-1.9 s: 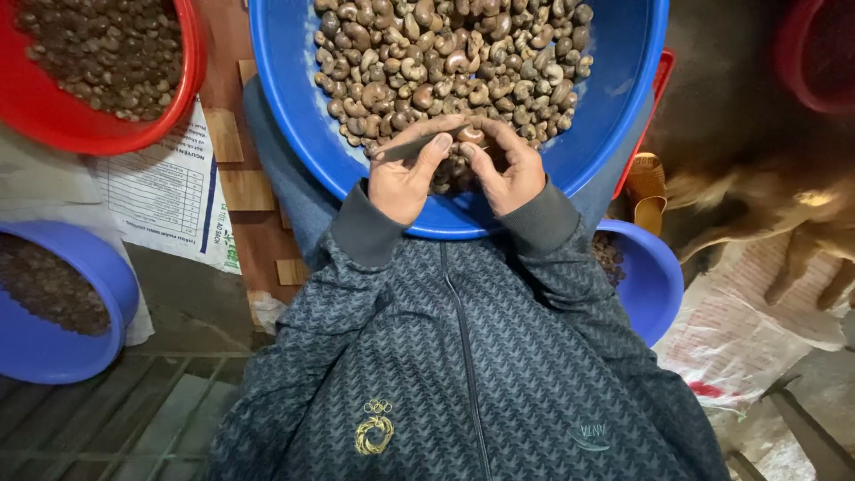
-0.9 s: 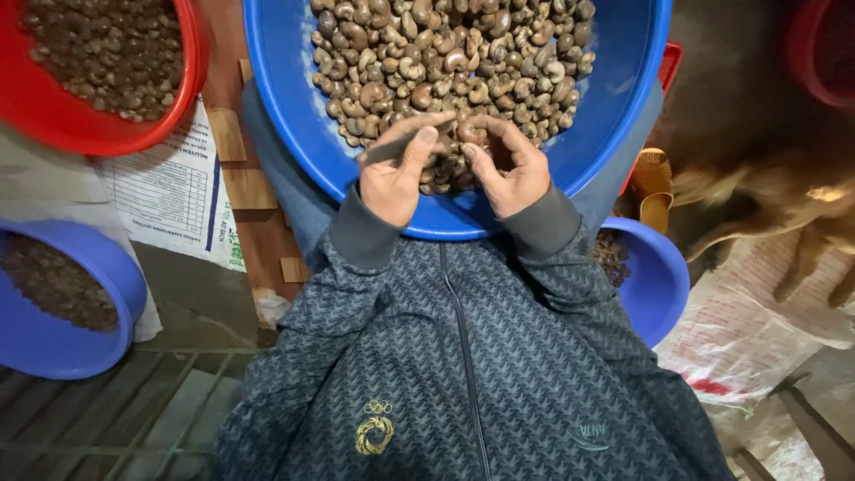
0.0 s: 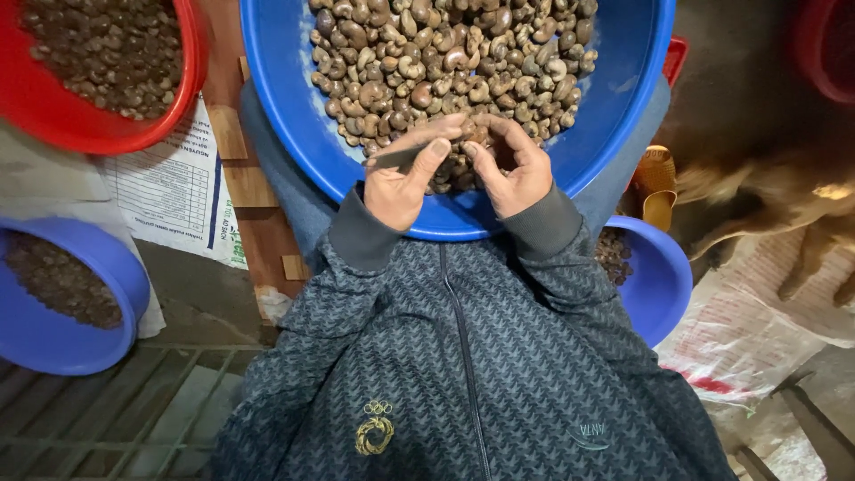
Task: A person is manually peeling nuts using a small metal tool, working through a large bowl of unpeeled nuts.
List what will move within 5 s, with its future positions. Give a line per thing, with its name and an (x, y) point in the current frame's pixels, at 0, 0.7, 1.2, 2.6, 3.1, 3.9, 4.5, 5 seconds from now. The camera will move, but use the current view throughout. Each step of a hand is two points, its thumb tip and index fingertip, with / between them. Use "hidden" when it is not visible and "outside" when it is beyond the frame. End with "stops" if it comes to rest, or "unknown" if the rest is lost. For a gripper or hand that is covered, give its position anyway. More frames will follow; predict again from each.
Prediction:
small metal peeling knife: (401, 156) (404, 146) (410, 144) (427, 192) (433, 163) (441, 146) stops
brown cashew nut: (474, 132) (506, 140) hidden hidden hidden hidden hidden hidden
left hand: (447, 140)/(459, 128) (433, 136)/(449, 123) (437, 137)/(450, 125) (459, 172)/(455, 140) (467, 151)/(473, 128) (485, 134)/(493, 117) stops
right hand: (474, 149)/(481, 121) (499, 148)/(513, 127) (625, 217)/(639, 225) (556, 45)/(567, 25) (509, 137)/(515, 118) (503, 136)/(510, 110) (495, 138)/(499, 110) (496, 139)/(501, 111)

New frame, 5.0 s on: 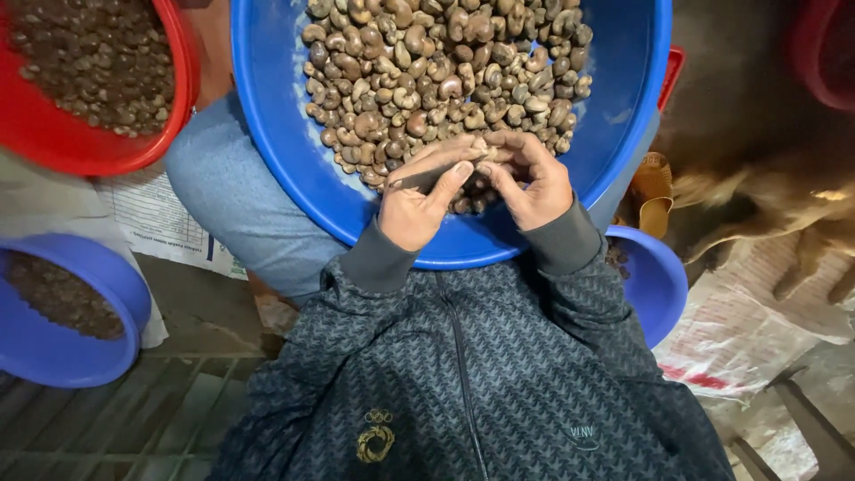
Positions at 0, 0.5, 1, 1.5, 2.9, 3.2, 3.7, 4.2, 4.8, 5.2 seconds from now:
small metal peeling knife: (430, 175) (421, 170) (418, 173) (413, 159) (397, 165) (397, 169) (396, 164) (394, 161) (396, 163) (402, 161)
pale cashew nut: (486, 154) (517, 152) hidden hidden hidden hidden hidden hidden hidden hidden
left hand: (467, 165)/(477, 150) (458, 161)/(468, 146) (451, 162)/(460, 145) (451, 158)/(456, 146) (438, 153)/(451, 137) (436, 154)/(450, 139) (439, 151)/(452, 136) (438, 150)/(449, 134) (440, 149)/(453, 135) (445, 151)/(456, 135)
right hand: (484, 163)/(488, 137) (509, 165)/(524, 138) (636, 228)/(645, 246) (697, 192)/(723, 181) (476, 144)/(477, 116) (470, 149)/(473, 118) (469, 145)/(472, 117) (470, 147)/(474, 119) (475, 145)/(479, 118) (470, 149)/(486, 125)

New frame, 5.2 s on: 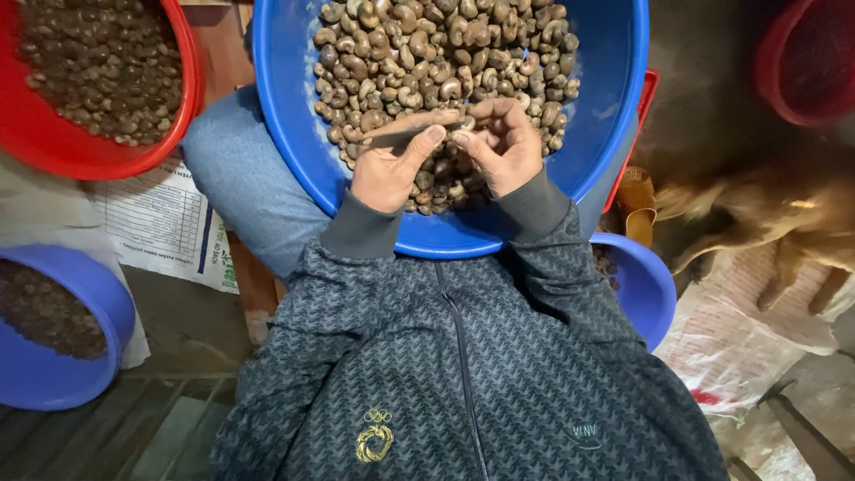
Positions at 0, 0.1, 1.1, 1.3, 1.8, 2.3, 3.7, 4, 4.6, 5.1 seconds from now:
left hand: (444, 128)/(454, 114) (442, 128)/(452, 114) (429, 127)/(439, 121) (426, 133)/(435, 117) (426, 133)/(435, 119) (428, 131)/(437, 115) (428, 130)/(437, 115) (429, 130)/(441, 115) (437, 134)/(446, 121) (430, 128)/(440, 116)
right hand: (462, 136)/(477, 113) (458, 137)/(474, 115) (610, 170)/(621, 168) (614, 220)/(620, 220) (639, 203)/(662, 190) (515, 114)/(519, 88) (458, 135)/(466, 100) (458, 134)/(466, 102) (456, 134)/(465, 103) (449, 137)/(455, 106)

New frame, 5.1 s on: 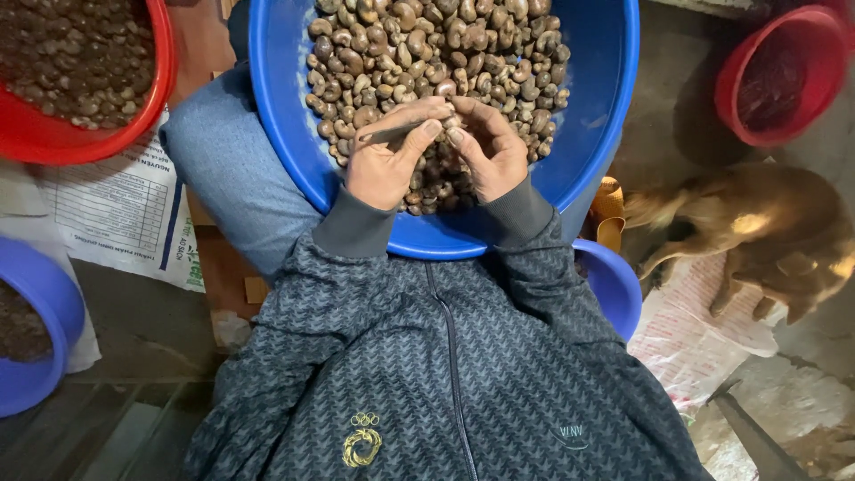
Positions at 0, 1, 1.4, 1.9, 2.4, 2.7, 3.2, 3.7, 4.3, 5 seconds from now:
right hand: (451, 133)/(459, 102) (453, 133)/(453, 109) (456, 134)/(455, 110) (458, 133)/(455, 111) (467, 132)/(461, 110) (468, 127)/(458, 110) (467, 125)/(455, 111) (464, 125)/(452, 113) stops

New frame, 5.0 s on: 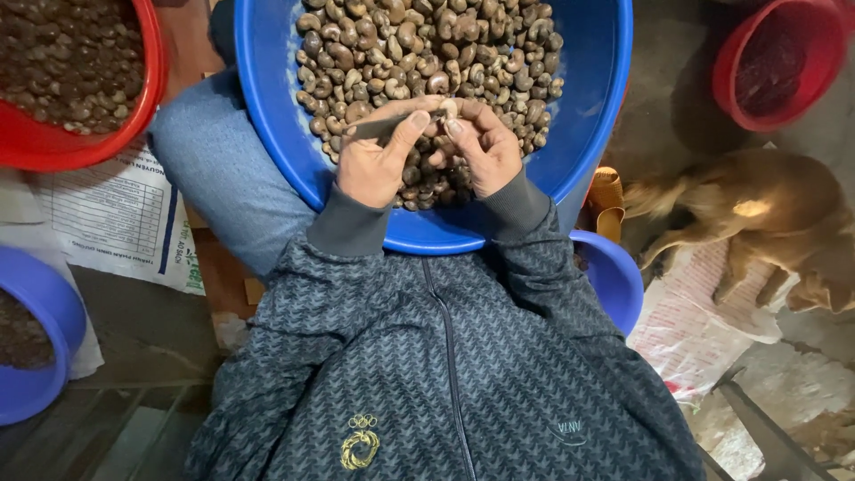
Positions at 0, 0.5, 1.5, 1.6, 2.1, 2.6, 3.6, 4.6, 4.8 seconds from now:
left hand: (428, 113)/(435, 103) (435, 113)/(440, 102) (430, 117)/(436, 107) (432, 118)/(439, 107) (432, 121)/(442, 109) (419, 112)/(429, 101) (422, 144)/(424, 126) (422, 145)/(427, 130) (415, 156)/(425, 132)
right hand: (453, 122)/(447, 102) (449, 124)/(445, 110) (450, 127)/(450, 105) (448, 127)/(449, 101) (446, 130)/(445, 99) (457, 127)/(454, 94) (589, 245)/(600, 245) (470, 102)/(479, 99) (489, 83)/(485, 73)

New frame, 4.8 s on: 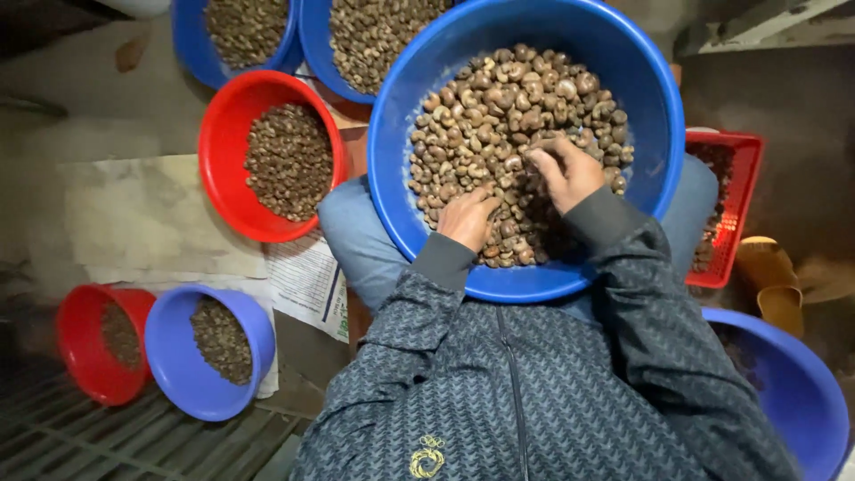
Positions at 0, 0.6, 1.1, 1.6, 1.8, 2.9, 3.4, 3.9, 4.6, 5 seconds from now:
small brown cashew nut: (530, 155) (518, 156) (508, 173) (509, 168) (509, 164) (509, 168) stops
left hand: (491, 222)/(499, 202) (475, 168)/(482, 157) (481, 175)/(490, 166) (475, 170)/(482, 166) (478, 174)/(484, 165) (473, 175)/(487, 168) (470, 173)/(484, 166) (475, 175)/(488, 167) (481, 174)/(488, 163) (484, 175)/(491, 167)
right hand: (533, 155)/(534, 149) (525, 165)/(523, 151) (502, 175)/(504, 160) (504, 174)/(508, 159) (506, 171)/(513, 155) (506, 175)/(510, 161) (508, 174)/(511, 160) (520, 176)/(521, 167) (514, 177)/(518, 159) (519, 175)/(521, 159)

